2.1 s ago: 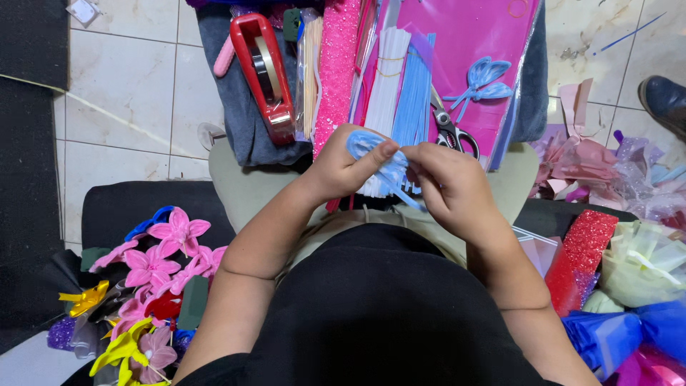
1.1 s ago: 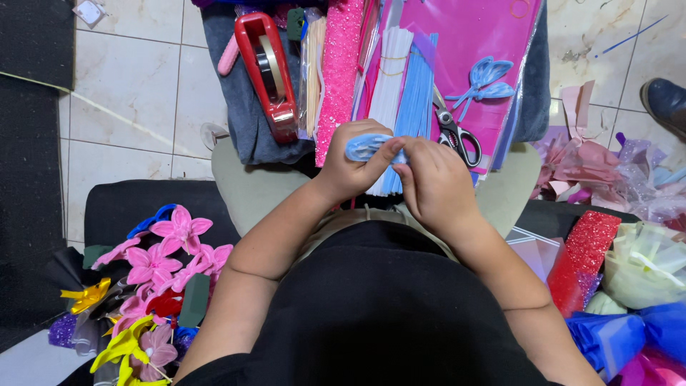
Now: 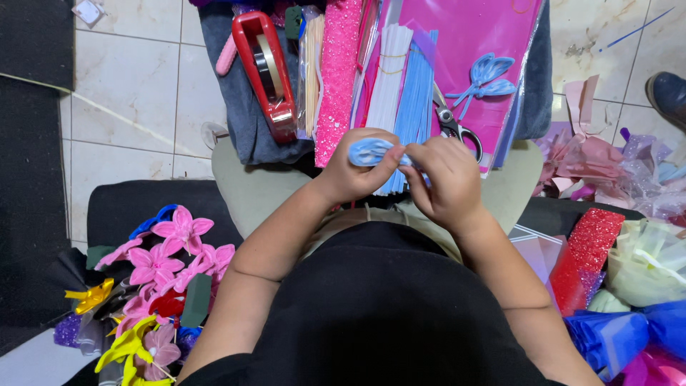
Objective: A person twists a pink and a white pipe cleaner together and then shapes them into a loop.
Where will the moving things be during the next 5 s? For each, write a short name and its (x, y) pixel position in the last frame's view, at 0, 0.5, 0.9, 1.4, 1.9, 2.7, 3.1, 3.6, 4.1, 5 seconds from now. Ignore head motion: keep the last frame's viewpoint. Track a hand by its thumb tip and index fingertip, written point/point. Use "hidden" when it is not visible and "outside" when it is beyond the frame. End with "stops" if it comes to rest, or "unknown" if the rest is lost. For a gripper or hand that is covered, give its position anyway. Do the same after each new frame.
left hand: (401, 148)/(393, 168) (399, 143)/(388, 161) (390, 135)/(376, 159) (397, 158)/(403, 160) (404, 161)/(391, 163) (397, 147)/(387, 159) (406, 152)/(391, 166) (390, 131)/(376, 149) (398, 147)/(377, 168) (408, 167)/(407, 161)
right hand: (407, 163)/(402, 149) (422, 160)/(415, 171) (415, 156)/(410, 155) (413, 148)/(409, 150) (402, 164)/(413, 194) (411, 147)/(409, 154) (405, 160)/(405, 182) (397, 154)/(394, 161) (400, 144)/(395, 147) (392, 180)/(389, 177)

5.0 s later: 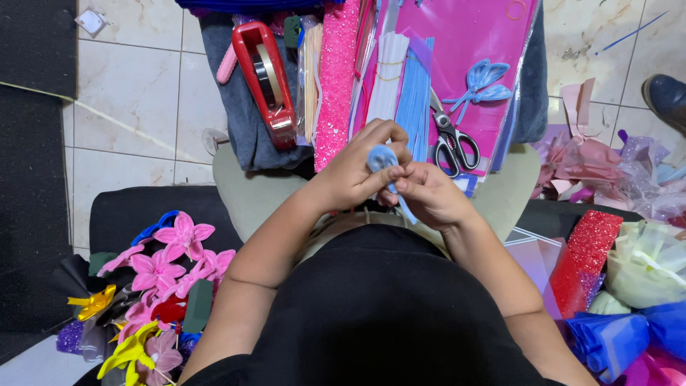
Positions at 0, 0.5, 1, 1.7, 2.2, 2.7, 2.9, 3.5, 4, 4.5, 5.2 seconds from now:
light blue and white pipe cleaner petal: (384, 163) (390, 136) (397, 163) (378, 178) (387, 162) (390, 160) (392, 163) (390, 155) (383, 155) (389, 144) (378, 123)
left hand: (407, 171)/(406, 164) (391, 157)/(391, 173) (394, 171)/(384, 189) (382, 186)/(365, 205) (385, 173)/(369, 191) (393, 165)/(381, 185) (391, 164)/(373, 182) (398, 162)/(391, 190) (388, 162)/(373, 182) (391, 157)/(391, 180) (395, 133)/(405, 139)
right hand: (391, 184)/(388, 181) (402, 171)/(402, 159) (393, 145)/(385, 135) (406, 172)/(409, 164) (398, 170)/(395, 139) (397, 160)/(381, 139) (406, 166)/(385, 137) (404, 152)/(386, 133) (384, 149)/(372, 140) (387, 131)/(380, 127) (381, 168)/(385, 170)

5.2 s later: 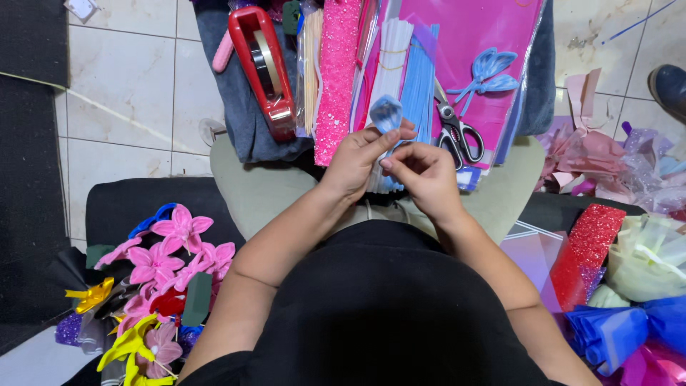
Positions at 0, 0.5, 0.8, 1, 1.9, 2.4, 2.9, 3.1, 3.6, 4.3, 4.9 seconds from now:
light blue and white pipe cleaner petal: (386, 118) (442, 103) (440, 74) (431, 62) stops
bundle of light blue pipe cleaners: (417, 99) (417, 99) (417, 99) (417, 99) (417, 99) (417, 99) (417, 99) (417, 99) (417, 99) (417, 99) (387, 113)
stool covered with a dark blue towel: (373, 62) (373, 62) (373, 62) (373, 62) (373, 62) (373, 62) (356, 59) (353, 59) (345, 64) (347, 58) (347, 58)
left hand: (399, 126)/(409, 132) (378, 162)/(385, 153) (329, 188)/(335, 180) (303, 185)/(310, 178) (228, 120)/(226, 132) (283, 144)/(277, 146) (345, 189)/(344, 187) (342, 198)/(332, 201) (209, 103)/(200, 102) (212, 115)/(195, 104) (357, 174)/(361, 159)
right hand: (384, 162)/(388, 164) (428, 144)/(429, 147) (434, 97)/(430, 99) (415, 106)/(414, 100) (417, 54)/(414, 58) (386, 52)/(384, 59) unknown

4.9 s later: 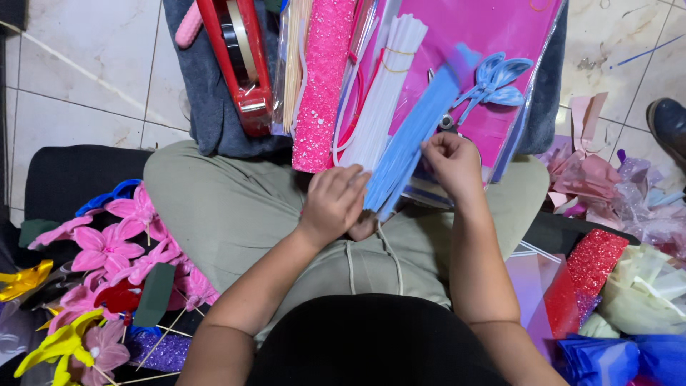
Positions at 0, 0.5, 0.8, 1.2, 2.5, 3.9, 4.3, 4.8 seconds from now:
single light blue pipe cleaner: hidden hidden (391, 191) (402, 181) (410, 200) (329, 215) (370, 236) (327, 212)
single white pipe cleaner: hidden hidden (339, 117) (256, 162) (401, 199) (326, 207) (393, 231) (405, 221)
left hand: (364, 191)/(371, 174) (350, 181)/(350, 176) (321, 182)/(328, 174) (204, 289)/(228, 258) (388, 202)/(410, 201) (401, 237)/(390, 234) (392, 232)/(394, 245) (401, 232)/(393, 228)
right hand: (423, 146)/(423, 150) (409, 144)/(409, 152) (393, 161)/(397, 166) (397, 178)/(399, 183) (418, 215)/(429, 199) (407, 221)/(404, 235) (403, 233)/(400, 226) (407, 211)/(404, 223)

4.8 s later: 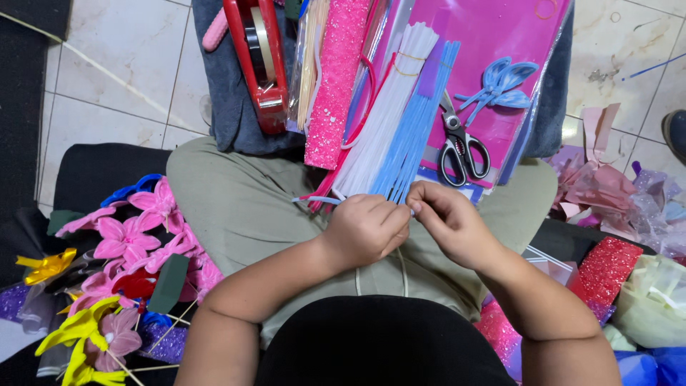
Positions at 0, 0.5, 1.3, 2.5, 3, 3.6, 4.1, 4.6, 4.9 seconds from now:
single light blue pipe cleaner: (337, 202) (377, 220) (424, 190) (418, 207) (430, 156) (427, 182) (463, 213) (463, 237) (470, 223)
single white pipe cleaner: (412, 211) (404, 215) (430, 198) (411, 239) (409, 213) (432, 221) (433, 136) (447, 144) (490, 155)
left hand: (408, 221)/(400, 218) (405, 219)/(402, 238) (416, 187)/(428, 182) (401, 164)/(395, 157) (396, 147)/(388, 141) (397, 141)/(386, 136) (392, 132)/(384, 129) (387, 128)/(377, 127) (395, 135)/(386, 131)
right hand: (413, 202)/(411, 214) (413, 210)/(410, 212) (414, 226)/(434, 215) (403, 205)/(421, 172) (442, 161)/(403, 183) (405, 164)/(410, 151) (419, 146)/(405, 161) (403, 179)/(411, 164) (409, 170)/(410, 151)

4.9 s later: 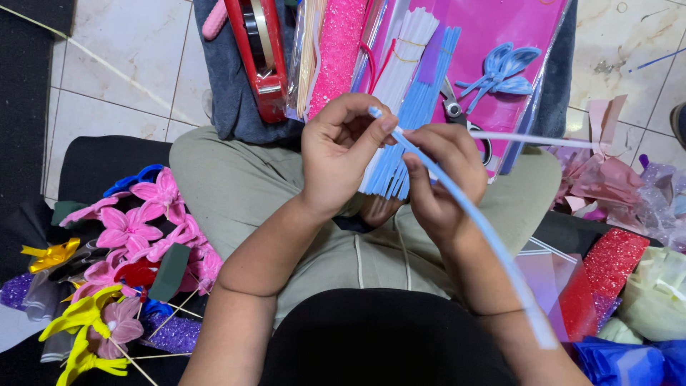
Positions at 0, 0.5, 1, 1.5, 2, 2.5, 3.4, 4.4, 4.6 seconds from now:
single light blue pipe cleaner: (467, 206) (438, 140) (402, 145) (443, 154) (383, 125) (433, 160) (392, 163) (376, 129) (365, 115)
single white pipe cleaner: (488, 135) (424, 209) (419, 176) (411, 163) (400, 157) (392, 133) (399, 141) (397, 160) (391, 165)
left hand: (392, 117)/(382, 113) (401, 131)/(396, 124) (395, 129)/(389, 124) (398, 131)/(392, 124) (388, 123)/(387, 117) (377, 111)/(375, 110) (381, 117)/(388, 115) (391, 133)/(393, 129) (383, 125)/(386, 120)
right hand: (405, 151)/(407, 133) (410, 142)/(391, 149) (409, 165)/(396, 167) (421, 147)/(414, 143) (403, 146)/(399, 151) (412, 153)/(412, 144) (393, 149)/(410, 132) (400, 155)/(393, 157) (399, 162)/(393, 156)

